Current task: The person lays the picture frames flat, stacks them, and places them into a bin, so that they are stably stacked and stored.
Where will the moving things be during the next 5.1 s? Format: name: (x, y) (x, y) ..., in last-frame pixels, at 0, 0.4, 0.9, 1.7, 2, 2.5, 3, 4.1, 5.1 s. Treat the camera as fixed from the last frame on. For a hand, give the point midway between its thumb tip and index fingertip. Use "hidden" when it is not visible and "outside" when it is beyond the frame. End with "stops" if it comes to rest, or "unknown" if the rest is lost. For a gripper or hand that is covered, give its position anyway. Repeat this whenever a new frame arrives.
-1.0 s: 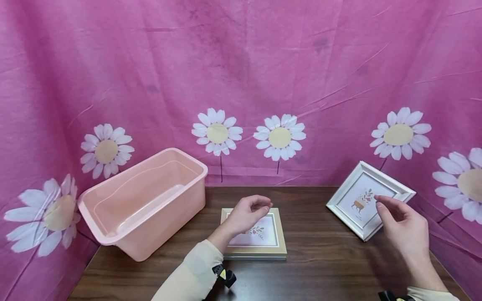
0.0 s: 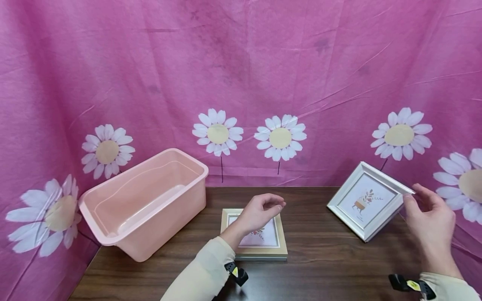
white picture frame: (370, 200) (370, 200) (370, 200) (366, 201) (359, 202) (348, 205) (336, 208) (330, 213) (328, 216)
left hand: (290, 207) (290, 208) (289, 210) (294, 205) (297, 203) (300, 199) (302, 198) (302, 214) (301, 213)
right hand: (424, 191) (421, 193) (417, 196) (416, 195) (411, 192) (398, 192) (389, 192) (385, 195) (384, 199)

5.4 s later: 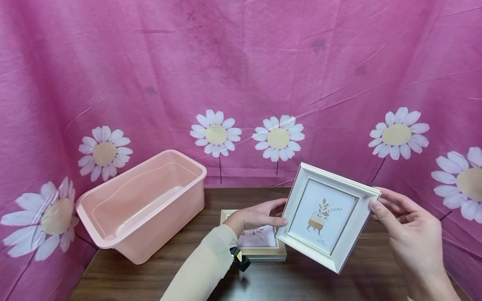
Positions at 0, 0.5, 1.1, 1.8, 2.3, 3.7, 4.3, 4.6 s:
white picture frame: (325, 217) (324, 217) (326, 213) (324, 211) (322, 210) (290, 209) (278, 211) (273, 212)
left hand: (299, 213) (296, 214) (295, 219) (289, 218) (281, 219) (250, 208) (237, 204) (234, 203)
right hand: (381, 199) (380, 198) (384, 195) (382, 195) (379, 196) (344, 210) (331, 220) (326, 224)

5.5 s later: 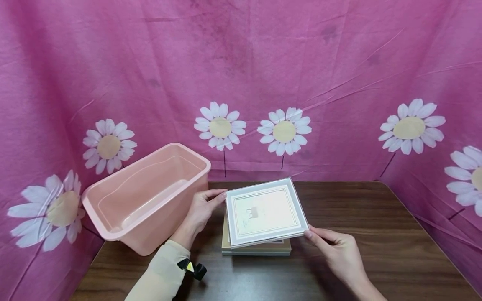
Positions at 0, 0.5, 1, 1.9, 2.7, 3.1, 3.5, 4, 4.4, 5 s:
white picture frame: (265, 212) (258, 216) (255, 218) (256, 220) stops
left hand: (231, 195) (229, 194) (228, 194) (230, 198) (225, 202) (223, 212) (224, 217) (225, 220) (228, 222) (228, 224)
right hand: (313, 233) (300, 243) (296, 244) (295, 247) (300, 236) (301, 223) (297, 219) (293, 222) stops

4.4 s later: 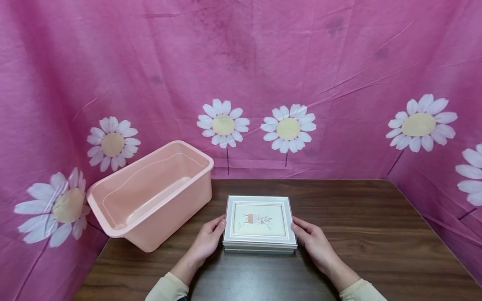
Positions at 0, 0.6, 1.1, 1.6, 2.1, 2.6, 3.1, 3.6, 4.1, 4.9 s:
white picture frame: (260, 221) (260, 221) (259, 222) (261, 222) (260, 219) (258, 210) (255, 203) (247, 195) (241, 188) (227, 177)
gold picture frame: (260, 248) (260, 249) (260, 250) (261, 251) (261, 250) (259, 243) (256, 237) (249, 229) (244, 223) (230, 211)
pale blue picture frame: (260, 252) (260, 253) (260, 254) (261, 254) (261, 252) (259, 246) (256, 241) (249, 233) (244, 227) (230, 216)
left hand: (231, 220) (231, 222) (230, 222) (231, 222) (229, 219) (223, 211) (217, 206) (208, 199) (202, 191) (187, 183)
right hand: (296, 223) (296, 224) (296, 225) (298, 225) (300, 221) (302, 214) (299, 204) (292, 192) (287, 184) (274, 173)

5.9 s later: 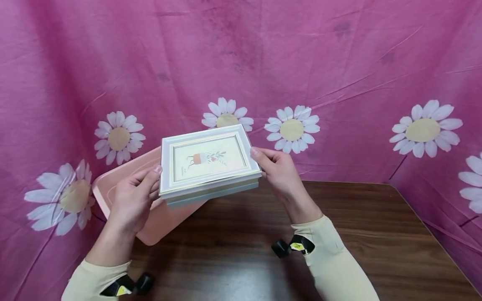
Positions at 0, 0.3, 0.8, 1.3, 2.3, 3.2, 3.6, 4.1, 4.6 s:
white picture frame: (209, 159) (208, 157) (218, 156) (223, 144) (184, 139) (158, 154) (156, 159) (157, 163) (154, 164)
gold picture frame: (213, 191) (213, 190) (222, 188) (228, 178) (192, 172) (169, 179) (168, 184) stops
pale blue picture frame: (214, 197) (214, 195) (223, 194) (228, 185) (193, 179) (171, 185) (169, 189) stops
left hand: (165, 168) (163, 167) (172, 164) (177, 149) (135, 148) (116, 167) (116, 172) (124, 177) (127, 179)
right hand: (255, 150) (253, 147) (264, 148) (272, 138) (232, 126) (200, 137) (196, 142) (195, 146) (191, 146)

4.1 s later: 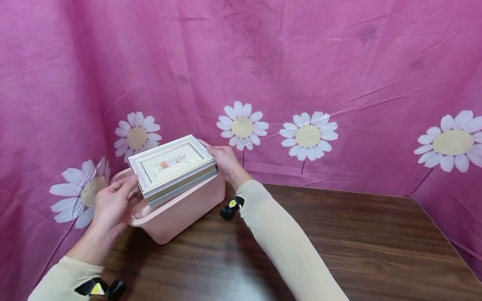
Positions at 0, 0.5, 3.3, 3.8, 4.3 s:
white picture frame: (171, 164) (168, 164) (175, 175) (180, 184) (182, 188)
left hand: (139, 177) (142, 178) (163, 179) (161, 179) (157, 173)

